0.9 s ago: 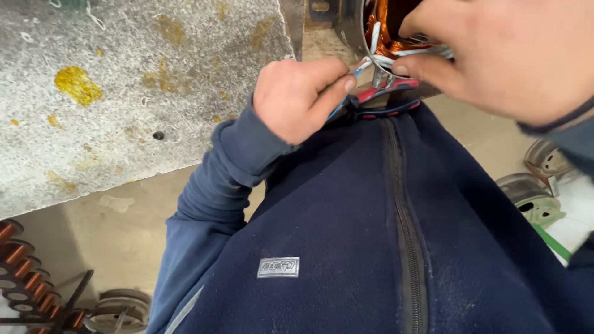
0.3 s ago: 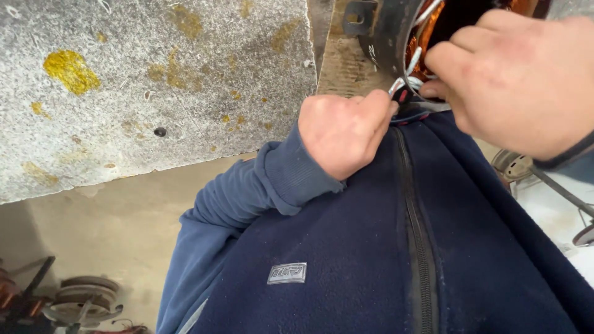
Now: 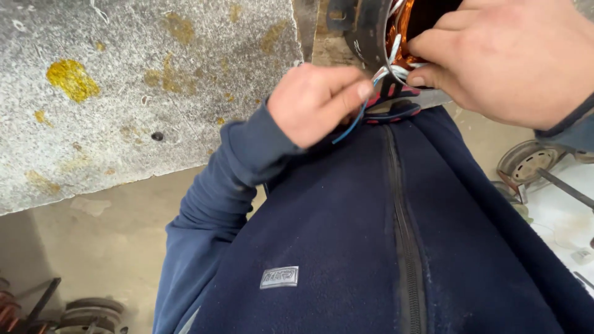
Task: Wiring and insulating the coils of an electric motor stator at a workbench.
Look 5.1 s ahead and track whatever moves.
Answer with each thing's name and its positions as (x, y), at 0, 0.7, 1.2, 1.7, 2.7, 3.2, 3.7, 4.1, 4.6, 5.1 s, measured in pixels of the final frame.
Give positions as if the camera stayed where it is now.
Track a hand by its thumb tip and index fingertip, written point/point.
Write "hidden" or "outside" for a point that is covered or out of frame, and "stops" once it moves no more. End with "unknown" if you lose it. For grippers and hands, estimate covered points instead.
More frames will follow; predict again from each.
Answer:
blue and brown lead wires: (369, 87) (376, 89) (361, 97) (346, 104) (346, 104) (346, 104) (346, 104) (346, 104) (346, 104) (334, 67)
white sleeved wire bundle: (404, 72) (413, 69) (417, 63) (430, 52) (440, 47) (435, 54) (436, 52) (426, 49) (415, 49) (415, 49)
brown lead wire pair: hidden hidden hidden hidden (435, 57) (417, 64) (415, 67) (409, 66) (422, 59) (429, 70)
left hand: (371, 82)/(361, 95) (387, 68)/(383, 89) (390, 49)/(394, 40) (395, 67)/(391, 46) (393, 62)/(381, 43) (393, 63)/(381, 45) (398, 61)/(382, 48) (396, 61)/(374, 49) (269, 73)/(272, 62) (330, 80)/(329, 61)
right hand: (415, 82)/(423, 49) (442, 73)/(432, 47) (437, 62)/(436, 45) (448, 49)/(466, 42) (433, 74)/(443, 80) (419, 83)/(431, 83) (410, 87)/(427, 88) (395, 97)/(415, 95) (427, 88)/(430, 77) (420, 88)/(426, 70)

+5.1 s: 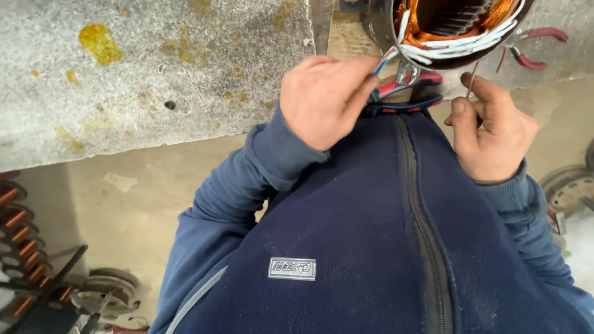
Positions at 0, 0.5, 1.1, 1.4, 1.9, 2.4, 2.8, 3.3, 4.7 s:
blue and brown lead wires: (379, 68) (396, 84) (410, 73) (397, 65) (395, 59) (342, 85) (342, 85) (342, 85) (426, 56)
white sleeved wire bundle: (457, 47) (457, 47) (457, 47) (457, 47) (457, 47) (522, 45) (509, 52) hidden (499, 60)
brown lead wire pair: (472, 79) (493, 85) (542, 55) (517, 56) (508, 62) (512, 48) (540, 51) hidden hidden
left hand: (375, 79)/(377, 60) (381, 105)/(391, 66) (381, 89)/(389, 66) (400, 76)/(406, 49) (385, 58)/(398, 44) (473, 91)/(487, 57) (465, 81)/(463, 60) (486, 82)/(477, 65) (418, 63)/(435, 41)
right hand: (460, 96)/(469, 78) (480, 99)/(493, 83) (546, 76)/(554, 70) (522, 65)/(532, 63) (500, 68)/(524, 75) (500, 56)/(519, 58) (536, 71)/(568, 54) (494, 86)/(505, 66) (540, 62)/outside

